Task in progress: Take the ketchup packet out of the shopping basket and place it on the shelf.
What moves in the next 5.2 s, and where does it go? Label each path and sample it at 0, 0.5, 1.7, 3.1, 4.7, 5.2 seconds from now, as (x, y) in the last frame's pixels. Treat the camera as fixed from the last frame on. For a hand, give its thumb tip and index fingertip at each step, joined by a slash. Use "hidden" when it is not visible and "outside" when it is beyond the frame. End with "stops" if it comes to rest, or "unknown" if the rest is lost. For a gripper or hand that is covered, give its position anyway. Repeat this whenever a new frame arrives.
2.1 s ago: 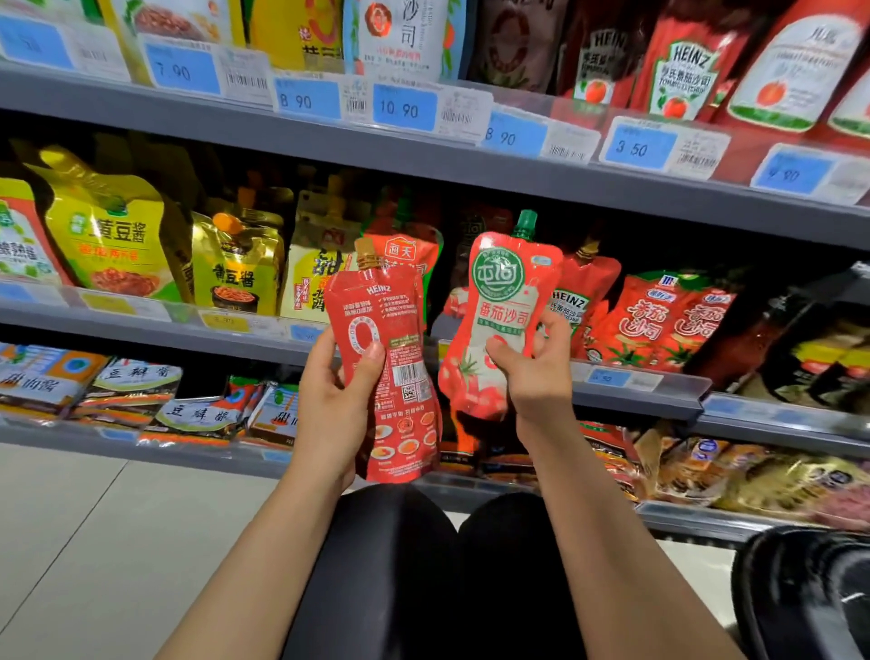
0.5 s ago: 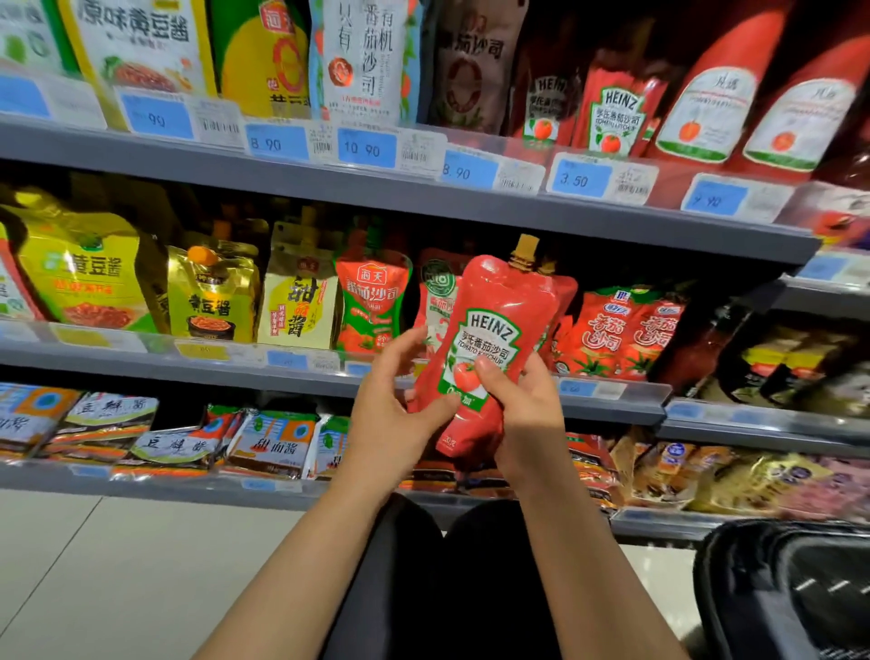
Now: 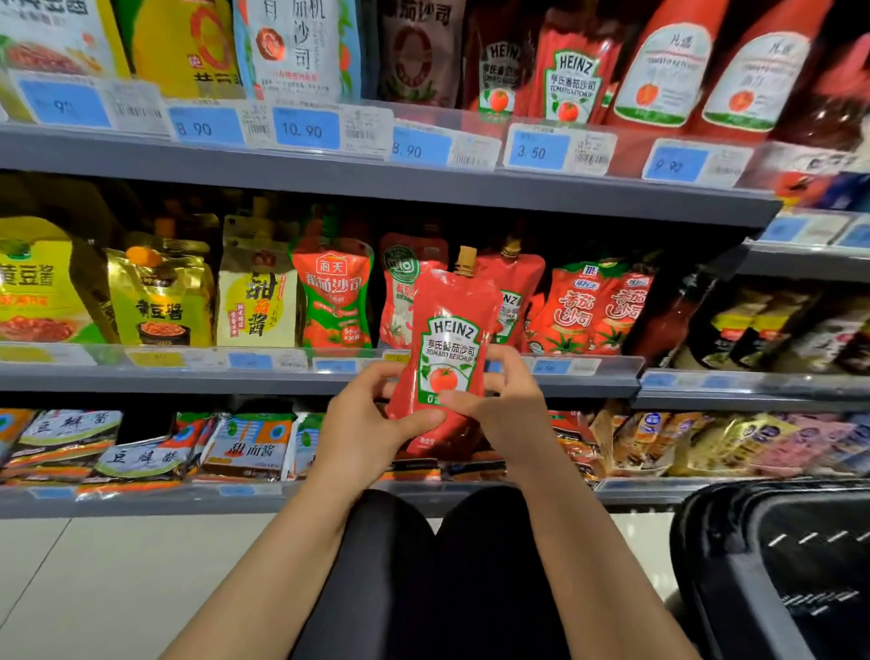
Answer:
red Heinz ketchup pouch with gold cap: (447, 357) (524, 288) (491, 306) (489, 287) hidden hidden
left hand: (443, 413)/(421, 370) (440, 386)/(424, 329) (430, 400)/(432, 334) (488, 361)/(481, 280) (824, 591)/(850, 532) (824, 602)/(842, 533)
right hand: (438, 389)/(462, 354) (509, 319)/(531, 292) (486, 336)/(498, 325) (488, 322)/(506, 311) unknown

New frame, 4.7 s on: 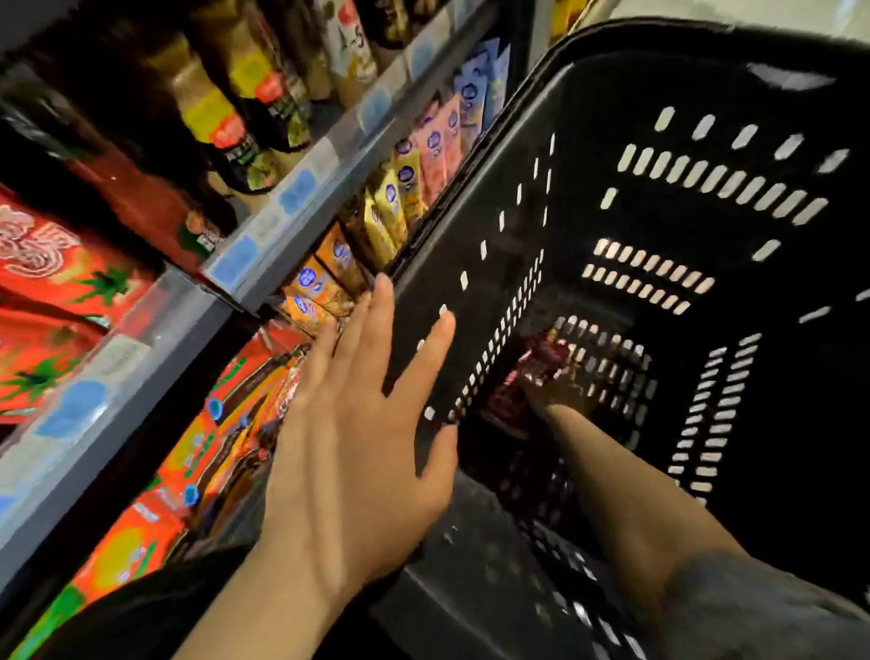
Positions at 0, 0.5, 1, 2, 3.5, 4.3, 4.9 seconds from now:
red Heinz ketchup pouch with gold cap: hidden hidden (578, 396) (269, 318) outside outside outside
left hand: (446, 423)/(437, 316) (452, 436)/(432, 325) (471, 429)/(445, 313) (326, 503)/(237, 412) outside outside outside

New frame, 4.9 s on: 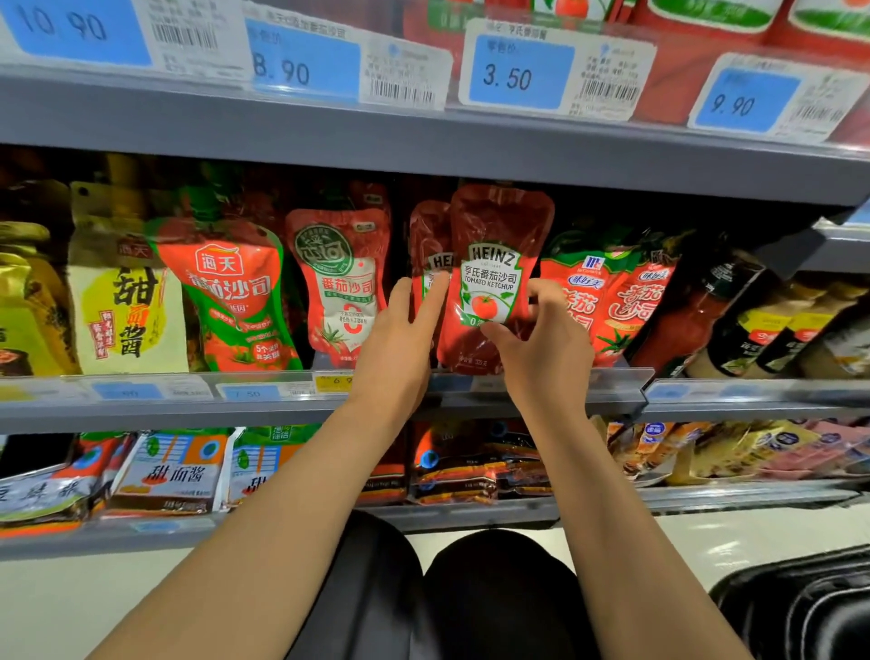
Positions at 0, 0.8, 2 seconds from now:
red Heinz ketchup pouch with gold cap: (491, 279) (473, 281) (457, 305)
left hand: (430, 334)/(445, 282) (435, 408)/(419, 365) (376, 446)/(409, 357)
right hand: (484, 315)/(515, 287) (481, 314)/(499, 289) (468, 344)/(490, 316)

